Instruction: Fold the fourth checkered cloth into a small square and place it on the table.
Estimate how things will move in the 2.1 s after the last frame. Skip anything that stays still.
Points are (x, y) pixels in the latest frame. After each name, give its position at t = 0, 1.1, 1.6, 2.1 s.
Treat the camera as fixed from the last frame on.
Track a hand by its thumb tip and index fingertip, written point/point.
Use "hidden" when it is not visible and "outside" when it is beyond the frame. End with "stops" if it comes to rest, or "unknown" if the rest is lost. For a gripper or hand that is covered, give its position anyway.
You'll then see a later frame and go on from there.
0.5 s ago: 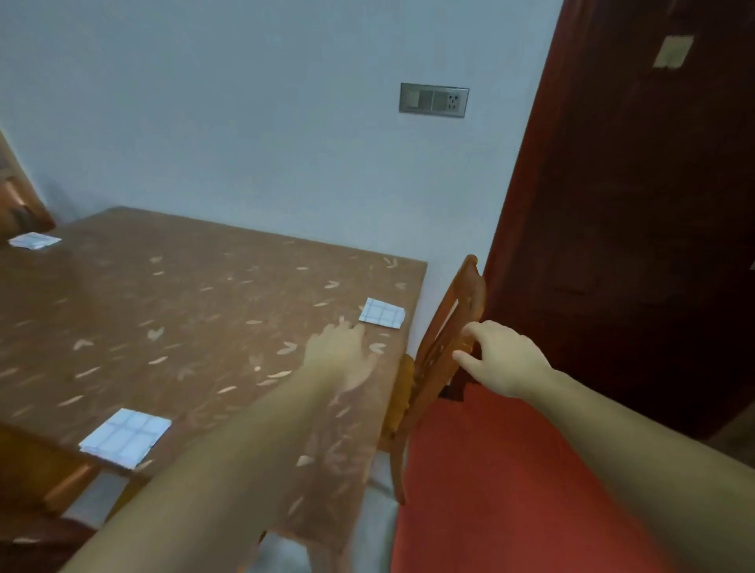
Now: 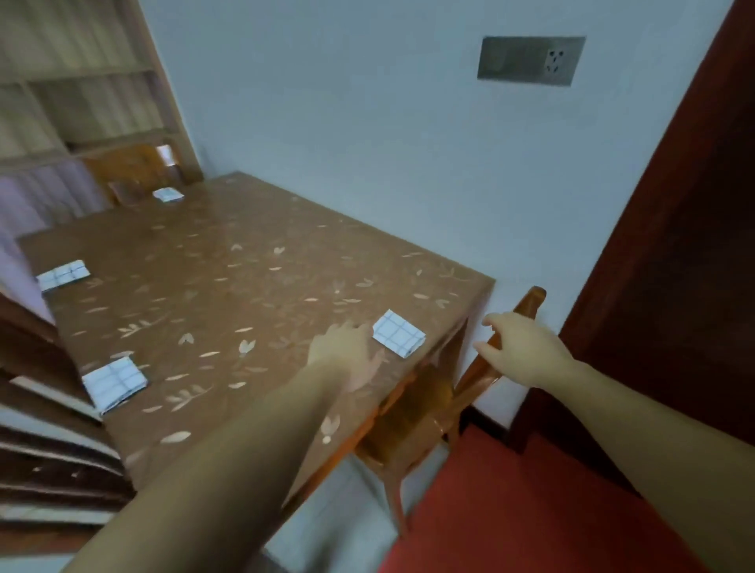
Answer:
left hand: (381, 347)/(369, 330) (400, 343)/(395, 360) (391, 350)/(387, 360) (400, 352)/(392, 365)
right hand: (476, 338)/(484, 326) (425, 320)/(431, 324) (415, 327)/(424, 330) (421, 334)/(432, 333)

